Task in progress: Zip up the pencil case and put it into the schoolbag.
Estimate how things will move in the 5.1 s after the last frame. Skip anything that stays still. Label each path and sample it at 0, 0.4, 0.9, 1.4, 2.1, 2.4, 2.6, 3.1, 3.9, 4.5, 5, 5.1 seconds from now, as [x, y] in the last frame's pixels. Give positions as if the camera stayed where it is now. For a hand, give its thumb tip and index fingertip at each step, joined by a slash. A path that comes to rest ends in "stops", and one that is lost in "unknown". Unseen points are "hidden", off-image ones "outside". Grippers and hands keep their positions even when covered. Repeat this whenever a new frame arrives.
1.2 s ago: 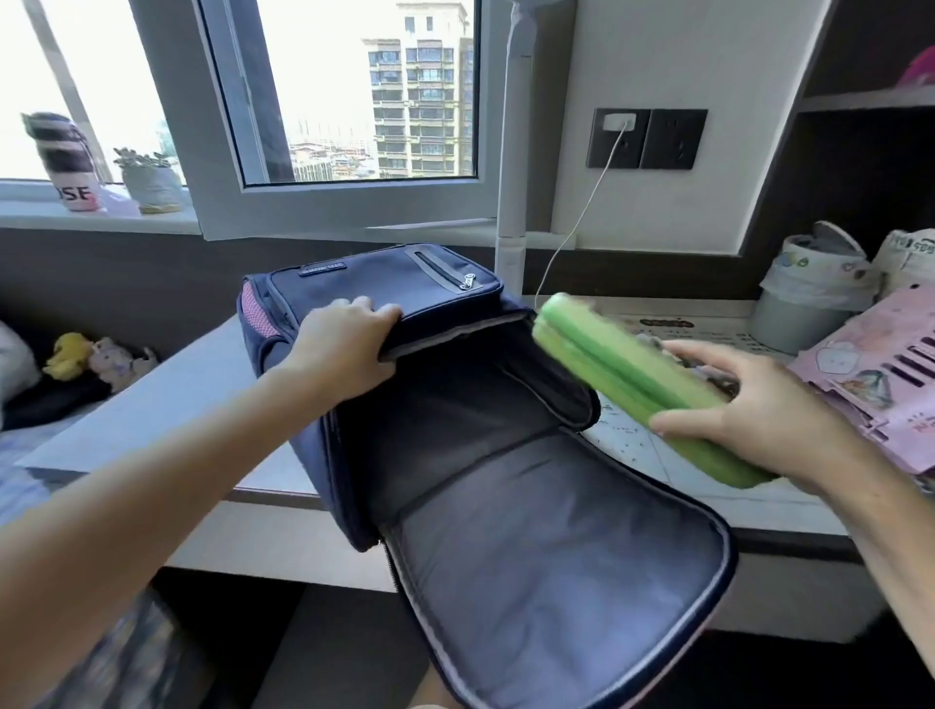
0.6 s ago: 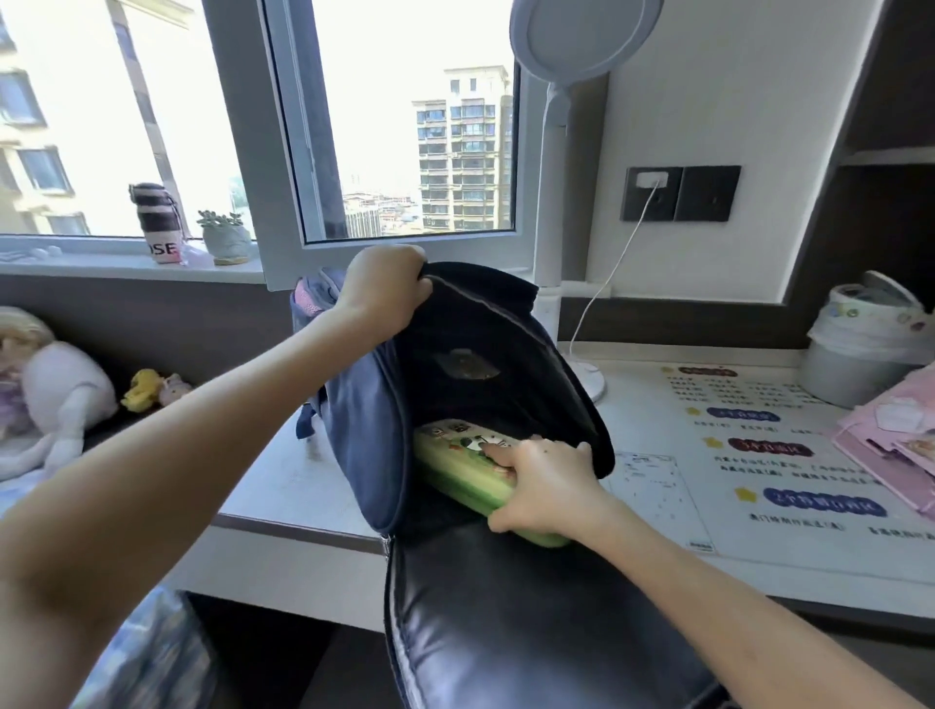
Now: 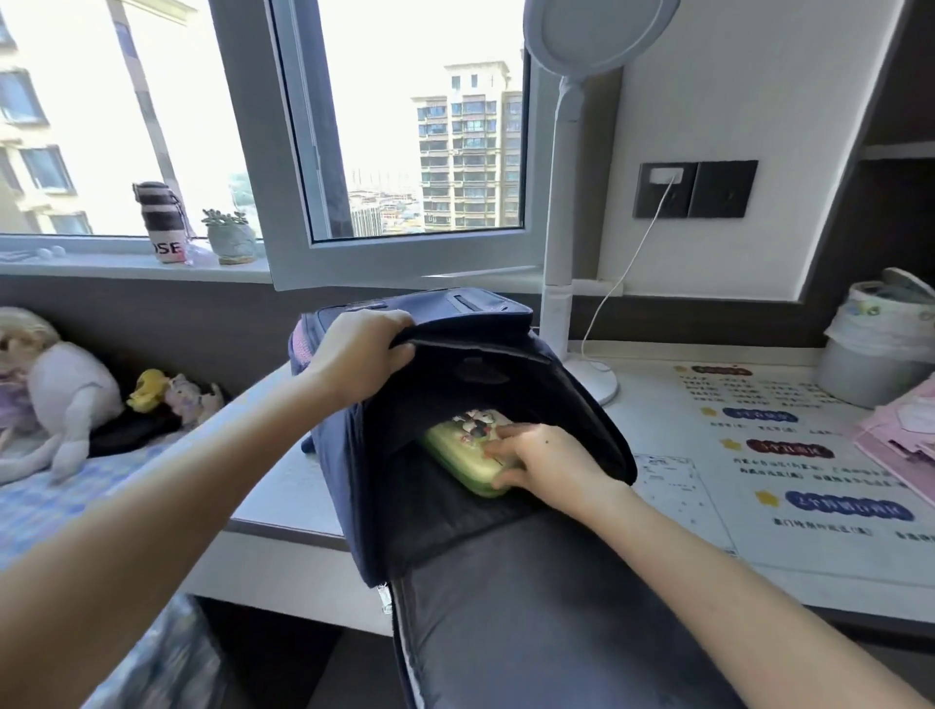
navy and pink schoolbag: [453, 417] [452, 435] [441, 445] [439, 425] [438, 435] [438, 437] [435, 428] [434, 420] [452, 422] [458, 433] [456, 419] [461, 423]
left hand: [409, 337]/[409, 326] [318, 386]/[312, 394] [347, 587]/[357, 572] [377, 594]/[348, 562] [341, 446]/[317, 474] [362, 437]/[351, 477] [360, 538]/[355, 512] [402, 444]/[347, 478] [498, 350]/[473, 335] [528, 310]/[502, 324] [530, 291]/[507, 302] [538, 297]/[508, 303]
right hand: [493, 481]/[481, 445] [629, 484]/[627, 476] [682, 440]/[639, 409] [427, 549]/[388, 519] [390, 545]/[387, 561] [382, 477]/[377, 495] [361, 445]/[369, 444] [357, 342]/[372, 352] [538, 313]/[547, 323] [600, 351]/[609, 353] [640, 465]/[643, 480] [617, 455]/[643, 445]

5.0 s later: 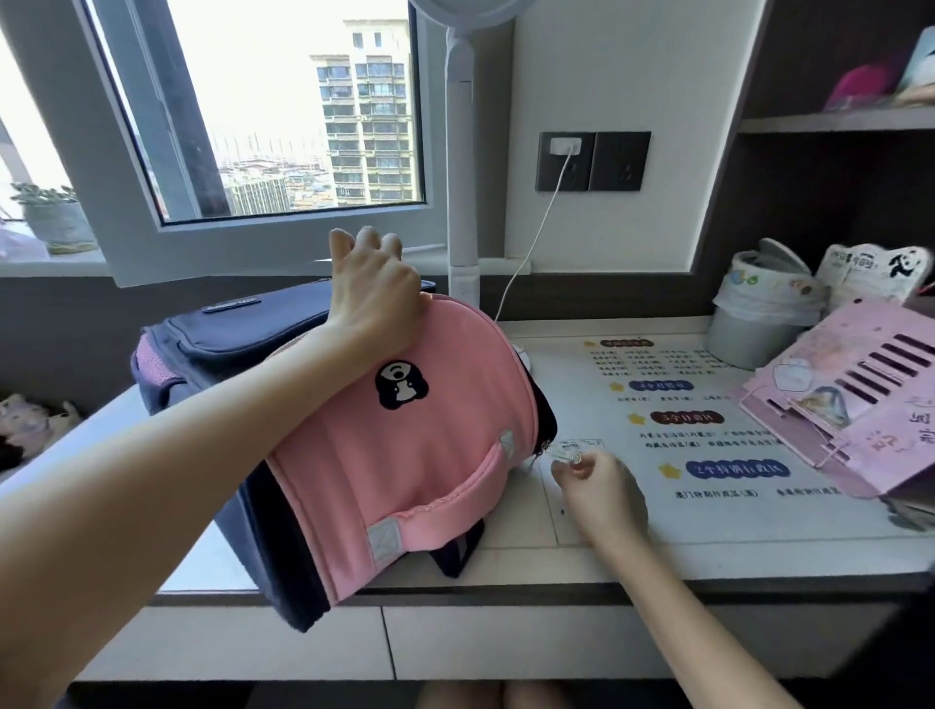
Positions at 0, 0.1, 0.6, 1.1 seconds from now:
navy and pink schoolbag: [351, 431] [358, 434] [355, 431] [216, 409]
left hand: [424, 279]/[400, 292] [434, 285]/[402, 294] [301, 406]/[315, 359] [213, 496]/[205, 390]
right hand: [553, 458]/[556, 473] [527, 455]/[555, 438] [480, 498]/[459, 467] [389, 412]/[357, 412]

